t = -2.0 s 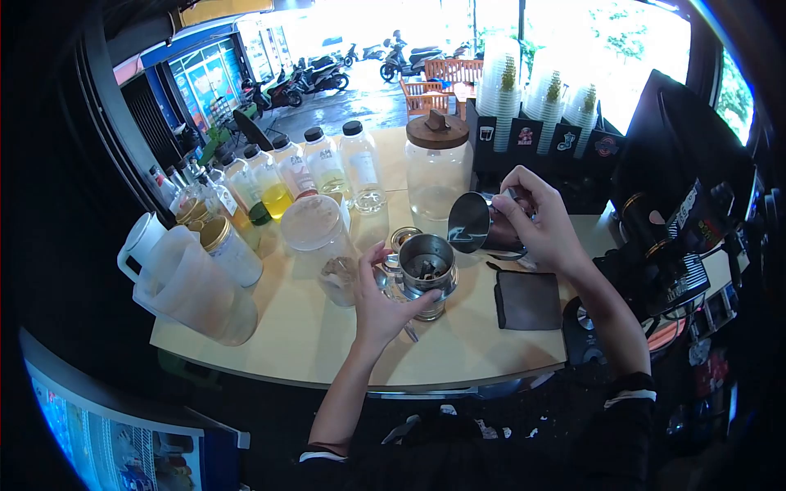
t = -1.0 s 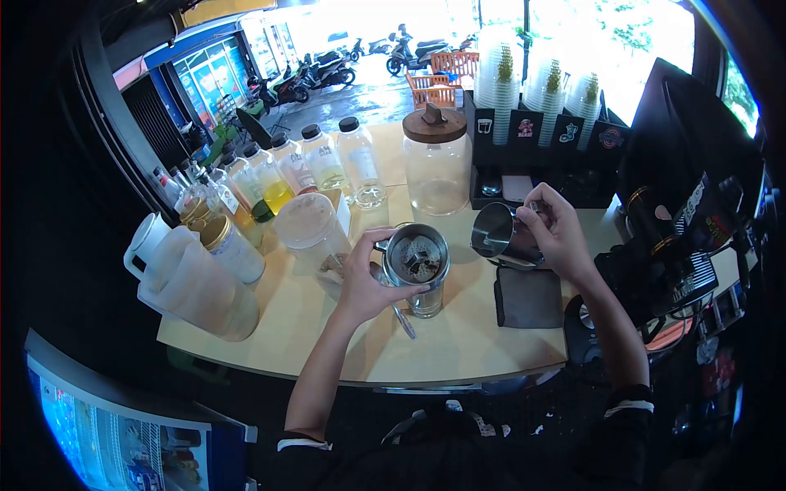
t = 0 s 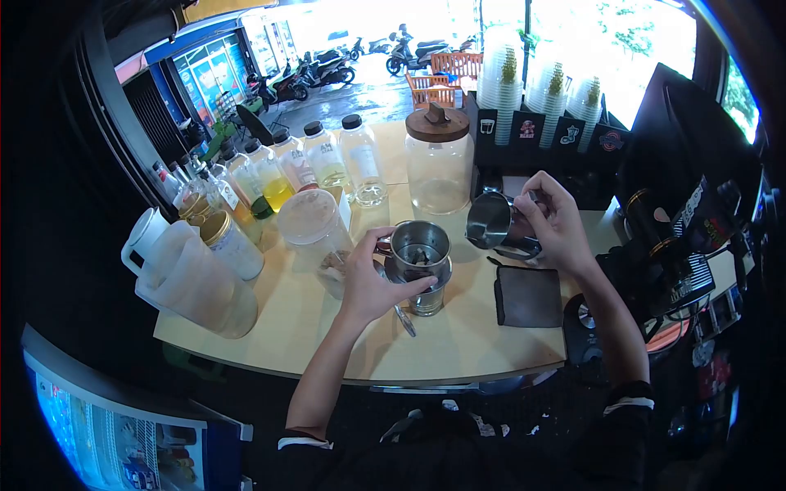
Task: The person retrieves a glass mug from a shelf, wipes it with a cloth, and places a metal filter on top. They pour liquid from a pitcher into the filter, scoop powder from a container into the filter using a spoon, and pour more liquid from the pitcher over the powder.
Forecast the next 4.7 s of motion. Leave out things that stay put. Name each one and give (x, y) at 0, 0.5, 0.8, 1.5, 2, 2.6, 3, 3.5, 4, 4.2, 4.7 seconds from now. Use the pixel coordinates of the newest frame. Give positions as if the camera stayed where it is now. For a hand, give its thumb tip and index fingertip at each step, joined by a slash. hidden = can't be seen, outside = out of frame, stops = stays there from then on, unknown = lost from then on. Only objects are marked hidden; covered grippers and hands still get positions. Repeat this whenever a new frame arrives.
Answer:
small steel pitcher: (501, 226) (478, 213) (473, 212) (461, 206) (450, 205) (468, 204) (458, 214) (474, 211) (474, 239) (469, 242) (465, 245)
right hand: (514, 197)/(523, 200) (483, 189)/(496, 185) (477, 192)/(490, 184) (461, 182)/(474, 177) (451, 180)/(467, 174) (474, 178)/(489, 173) (462, 193)/(477, 182) (480, 186)/(494, 183) (487, 211)/(492, 218) (487, 216)/(491, 223) (489, 229)/(490, 234)

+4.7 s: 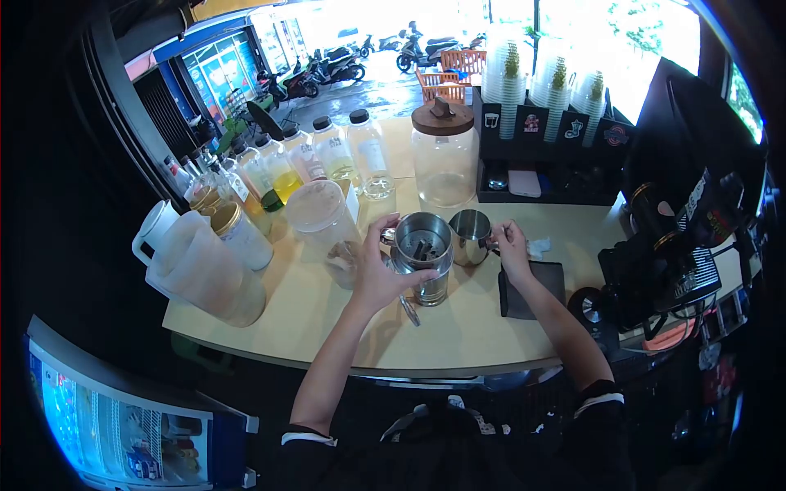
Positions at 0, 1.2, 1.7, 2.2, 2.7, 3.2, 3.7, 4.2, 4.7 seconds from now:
long metal spoon: (405, 304) (382, 307) (377, 280) (480, 212) (447, 250) (445, 253) (450, 255) (453, 257) (448, 269)
left hand: (434, 272)/(395, 214) (385, 301)/(380, 297) (375, 274)/(357, 276) (435, 268)/(402, 209) (429, 269)/(415, 206) (424, 267)/(417, 203) (428, 265)/(417, 198) (427, 267)/(421, 203) (434, 267)/(427, 198)
right hand: (493, 221)/(495, 226) (479, 252)/(481, 237) (400, 337)/(379, 330) (518, 216)/(506, 202) (489, 284)/(466, 269) (485, 295)/(469, 284) (482, 301)/(474, 293) (486, 304)/(477, 295) (481, 313)/(472, 307)

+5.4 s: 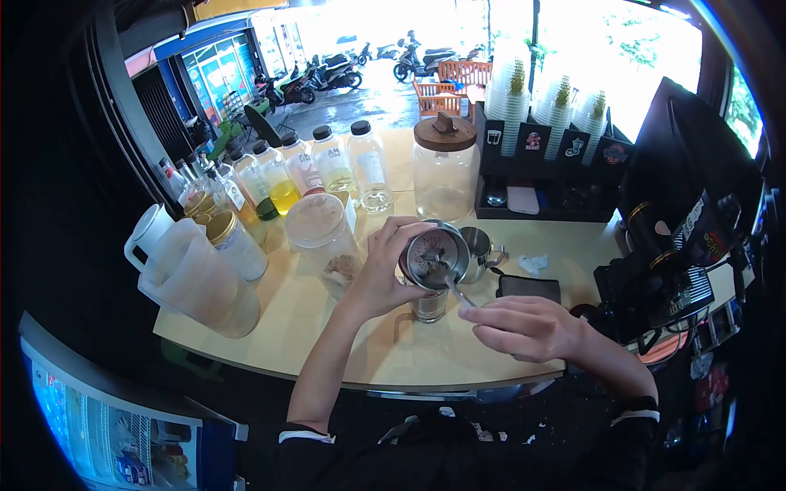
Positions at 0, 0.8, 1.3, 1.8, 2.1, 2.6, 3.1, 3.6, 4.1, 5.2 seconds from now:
steel drip coffee filter: (435, 255) (431, 257) (432, 259) (435, 260) (434, 261) (416, 254) (419, 261) (422, 263) (425, 261) (429, 260)
small steel pitcher: (478, 253) (478, 253) (478, 253) (478, 253) (478, 253) (478, 253) (478, 253) (478, 253) (482, 237) (467, 219)
long metal spoon: (458, 293) (456, 302) (458, 294) (459, 291) (457, 292) (530, 268) (462, 315) (468, 323) stops
left hand: (436, 289)/(434, 223) (433, 289)/(428, 225) (433, 289)/(429, 226) (431, 289)/(431, 231) (431, 292)/(426, 231) (425, 279)/(400, 226) (429, 284)/(402, 232) (432, 287)/(406, 234) (434, 284)/(409, 234) (444, 283)/(412, 232)
right hand: (492, 336)/(483, 327) (486, 338)/(477, 336) (489, 337)/(481, 328) (487, 336)/(475, 325) (485, 329)/(474, 320) (557, 288)/(556, 280) (466, 352)/(468, 340) (501, 250)/(501, 246) (505, 214)/(503, 225) (459, 196)/(479, 189)

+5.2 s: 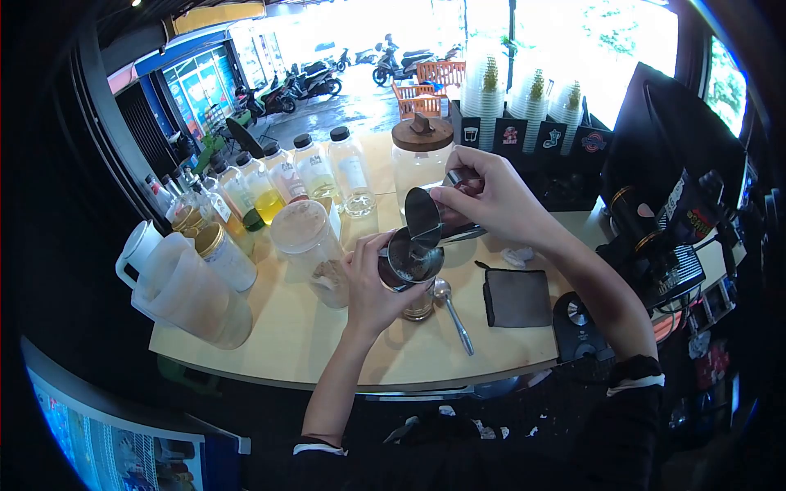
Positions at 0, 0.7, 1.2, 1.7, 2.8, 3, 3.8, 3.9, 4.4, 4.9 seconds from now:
small steel pitcher: (442, 214) (449, 215) (460, 208) (444, 219) (447, 217) (447, 214) (472, 237) (472, 241) (467, 250) (459, 251)
left hand: (428, 279)/(392, 231) (428, 282)/(394, 232) (426, 283)/(395, 232) (419, 279)/(392, 230) (417, 284)/(389, 233) (417, 282)/(387, 234) (414, 278)/(381, 229) (413, 278)/(381, 230) (413, 282)/(385, 228) (413, 288)/(399, 230)
right hand: (434, 192)/(454, 185) (440, 192)/(461, 183) (446, 184)/(467, 177) (435, 194)/(457, 187) (439, 194)/(461, 187) (439, 190)/(461, 183) (485, 205)/(492, 214) (486, 211)/(491, 220) (485, 227)/(489, 234) (481, 233)/(486, 245)

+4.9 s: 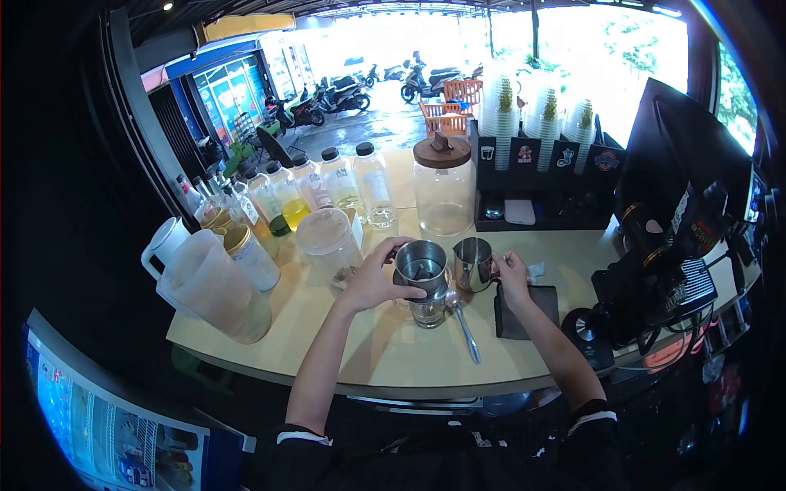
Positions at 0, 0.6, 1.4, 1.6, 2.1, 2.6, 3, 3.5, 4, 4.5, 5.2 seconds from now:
steel drip coffee filter: (420, 269) (409, 282) stops
clear plastic powder container: (336, 255) (336, 255) (298, 295) (291, 292) (287, 287) (292, 288) (308, 322) (307, 323) (307, 323) (312, 301) (318, 294)
round translucent plastic lid: (324, 231) (324, 231) (249, 257) (271, 264) (326, 298) (289, 308) stops
white plastic spoon: hidden hidden hidden hidden hidden hidden hidden hidden hidden (302, 321) (317, 292)
left hand: (424, 293)/(414, 240) (366, 285)/(317, 246) (323, 313)/(293, 278) (318, 308)/(283, 282) (314, 306)/(280, 285) (321, 313)/(285, 289) (338, 323)/(289, 295) (342, 328)/(286, 300) (339, 326)/(285, 300) (334, 319)/(285, 292) (333, 319)/(285, 290)
right hand: (494, 248)/(498, 259) (478, 228)/(494, 211) (255, 282)/(263, 220) (269, 271)/(300, 213) (333, 298)/(356, 273) (331, 288)/(334, 272) (302, 331)/(300, 327) (312, 334)/(307, 320) (312, 334)/(307, 323) (316, 311)/(314, 309) (348, 280)/(342, 282)

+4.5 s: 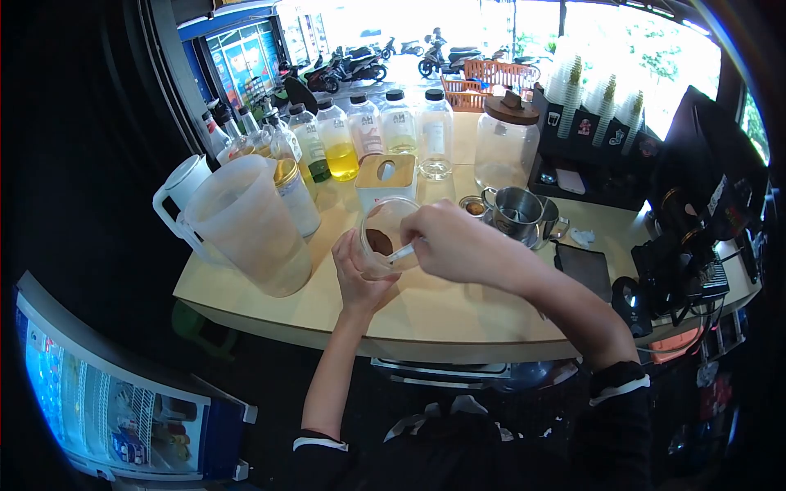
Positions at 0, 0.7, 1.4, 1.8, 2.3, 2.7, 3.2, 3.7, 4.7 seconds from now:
clear plastic powder container: (384, 241) (393, 233) (383, 264) (384, 265) (386, 238) (386, 234) (396, 226) (405, 218) (434, 198)
white plastic spoon: (398, 254) (414, 222) hidden hidden (404, 252) (411, 231) (411, 227) (466, 182) (553, 188)
left hand: (402, 265)/(352, 229) (401, 264)/(353, 226) (414, 275)/(360, 240) (412, 274)/(358, 243) (401, 264)/(350, 232) (398, 263)/(348, 229) unknown
right hand: (422, 240)/(413, 241) (458, 209)/(445, 212) (413, 275)/(399, 262) (393, 281)/(391, 276) (425, 239)/(412, 238) (447, 213)/(432, 217) (455, 210)/(443, 214) (518, 173)/(507, 175) (585, 193)/(581, 194)

